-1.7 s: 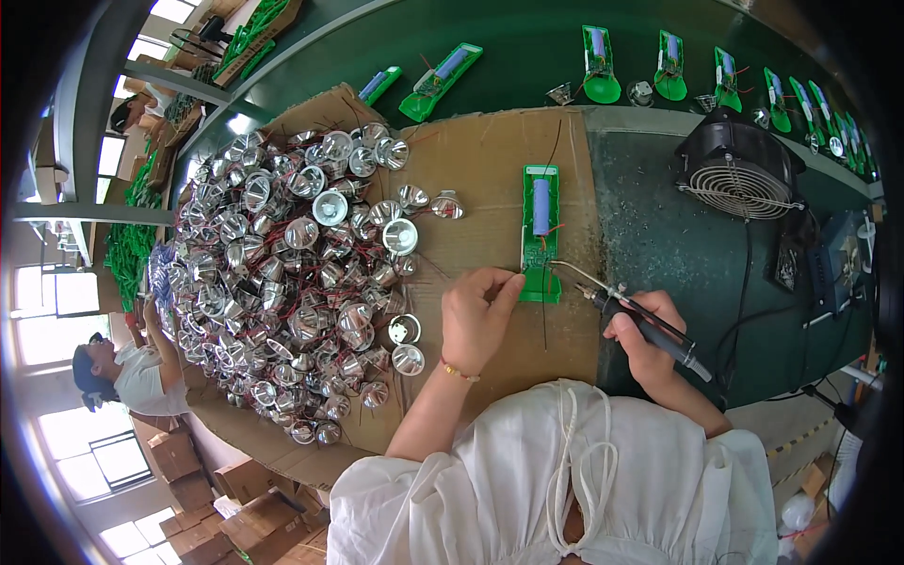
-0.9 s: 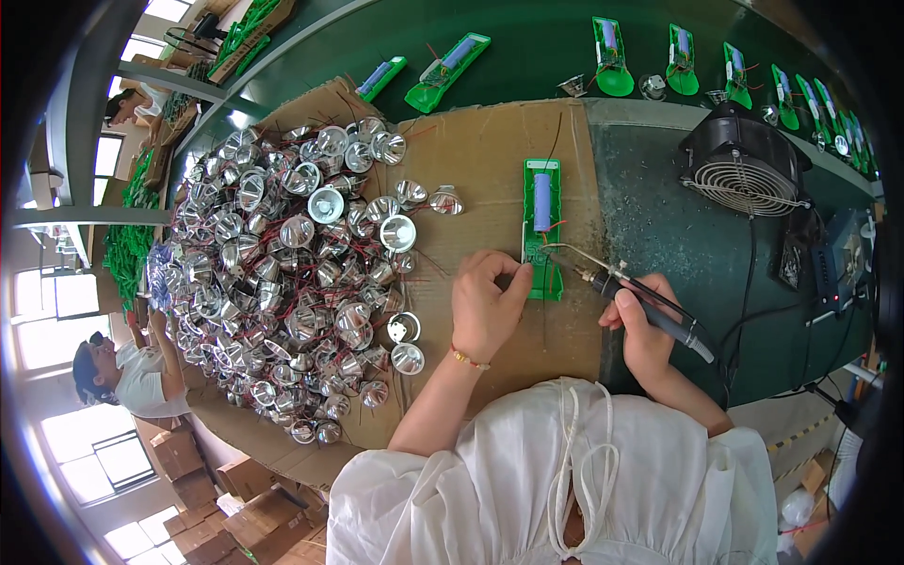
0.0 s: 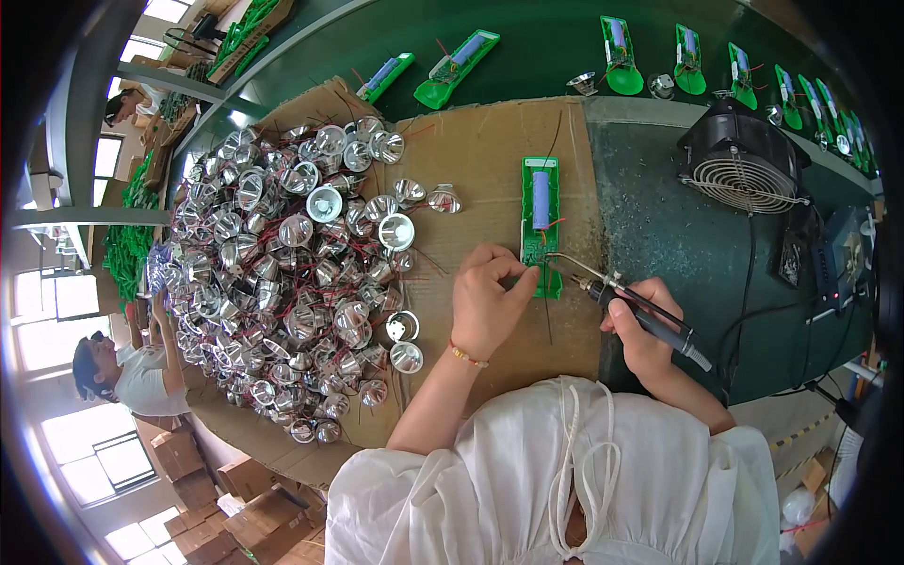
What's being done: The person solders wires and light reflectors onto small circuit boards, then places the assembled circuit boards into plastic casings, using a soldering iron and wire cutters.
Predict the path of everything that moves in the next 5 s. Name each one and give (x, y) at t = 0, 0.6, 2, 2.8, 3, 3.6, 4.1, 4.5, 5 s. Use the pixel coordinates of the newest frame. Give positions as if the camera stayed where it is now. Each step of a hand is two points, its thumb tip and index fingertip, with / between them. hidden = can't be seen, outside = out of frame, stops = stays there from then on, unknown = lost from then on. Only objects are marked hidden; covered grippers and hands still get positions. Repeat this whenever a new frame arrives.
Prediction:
soldering iron with solder feed tube: (647, 316) (658, 308) (674, 291) (657, 324) (645, 335) (642, 337) (654, 330) (640, 337) (655, 321)
left hand: (530, 270)/(524, 271) (528, 271)/(521, 272) (532, 300)/(488, 276) (510, 293)/(505, 292) (521, 294)/(515, 292) (526, 289)/(518, 291) stops
right hand: (612, 301)/(622, 297) (636, 290)/(641, 289) (652, 271)/(653, 271) (625, 315)/(633, 307) (611, 324)/(621, 314) (606, 324)/(616, 317) (624, 315)/(632, 309) (605, 325)/(616, 318) (628, 306)/(635, 300)

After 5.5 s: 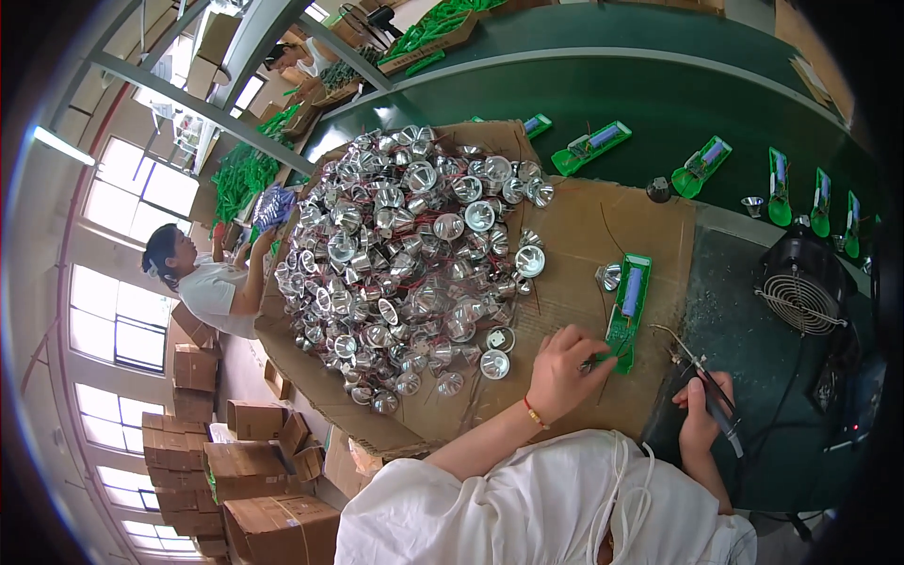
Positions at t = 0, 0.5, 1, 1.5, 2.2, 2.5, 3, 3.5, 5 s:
soldering iron with solder feed tube: (713, 398) (715, 404) (691, 406) (690, 402) (707, 402) (738, 387) (745, 387) (744, 382) (733, 391)
green casing with circuit board and battery: (627, 312) (627, 312) (627, 312) (627, 312) (627, 312) (637, 313) (651, 264) (612, 225) (716, 148)
green casing with circuit board and battery: (590, 147) (590, 147) (590, 147) (590, 147) (590, 147) (590, 147) (590, 147) (590, 147) (642, 157)
silver reflector with wires: (609, 277) (609, 277) (609, 277) (609, 277) (609, 277) (609, 277) (614, 277) hidden (695, 183)
left hand: (610, 356)/(603, 348) (593, 356)/(585, 351) (602, 346)/(594, 346) (606, 344)/(597, 348) (606, 345)/(600, 350) (617, 341)/(604, 343) (624, 296)/(617, 301) (588, 252)/(580, 259) (640, 182)/(638, 148)
right hand: (696, 379)/(700, 377) (700, 386)/(705, 382) (666, 389)/(674, 385) (665, 385)/(674, 381) (684, 375)/(687, 380) (727, 369)/(724, 370) (734, 363)/(728, 371) (733, 361)/(728, 368) (724, 371)/(723, 374)

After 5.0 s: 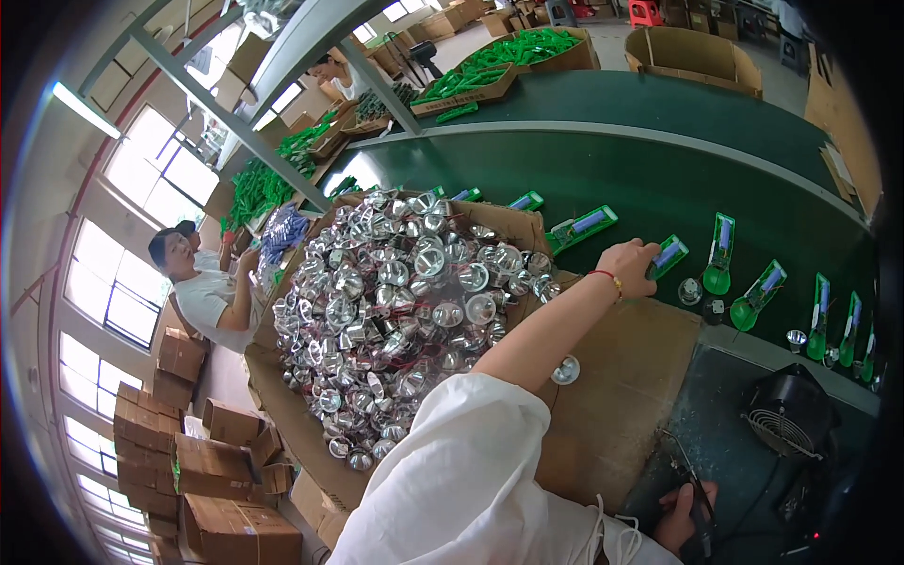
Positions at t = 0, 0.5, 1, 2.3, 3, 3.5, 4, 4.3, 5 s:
soldering iron with solder feed tube: (698, 501) (710, 492) (698, 496) (679, 494) (688, 501) (688, 503) (690, 511) (674, 530) (639, 535)
green casing with circuit board and battery: (658, 263) (614, 402) (605, 441) stops
silver reflector with wires: hidden (566, 370) (566, 370) (566, 370) (566, 370) (566, 370) (566, 370) (554, 396) hidden
left hand: (651, 285)/(656, 248) (609, 440)/(603, 390) (570, 465)/(574, 430) (552, 459)/(561, 431) (558, 463)/(565, 437) (563, 459)/(558, 451) (539, 398)/(557, 381) (550, 393)/(549, 387) (570, 460)/(564, 461)
right hand: (693, 483)/(693, 484) (704, 470)/(700, 470) (694, 471)/(697, 469) (672, 466)/(673, 464) (677, 474)/(682, 472) (682, 482)/(685, 481) (689, 493)/(692, 488) (672, 512)/(680, 503) (618, 518)/(634, 513)

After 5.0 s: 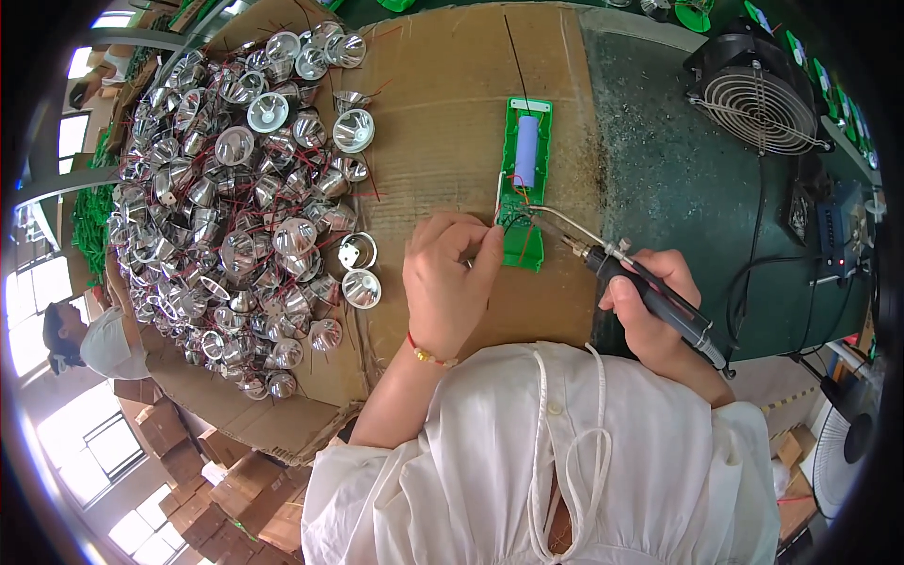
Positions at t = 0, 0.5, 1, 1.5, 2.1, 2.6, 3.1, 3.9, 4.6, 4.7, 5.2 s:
soldering iron with solder feed tube: (653, 294) (652, 283) (664, 292) (655, 295) (668, 292) (692, 277) (700, 273) (676, 298) (656, 297) (656, 295) (674, 291)
silver reflector with wires: hidden hidden hidden hidden hidden (481, 299) (481, 299) (504, 281) hidden hidden hidden
left hand: (493, 234)/(486, 239) (496, 229)/(488, 238) (487, 227)/(483, 222) (510, 245)/(503, 244) (509, 239)/(503, 245) (487, 253)/(476, 238) (525, 254)/(505, 251) (505, 236)/(498, 231) (520, 236)/(512, 239) stops
right hand: (609, 281)/(626, 266) (619, 263)/(628, 254) (633, 278)/(643, 265) (621, 280)/(633, 269) (644, 275)/(651, 264) (679, 254)/(680, 247) (675, 246)/(679, 243) (643, 287)/(653, 272) (616, 285)/(631, 272) (618, 286)/(634, 272) (646, 276)/(655, 262)

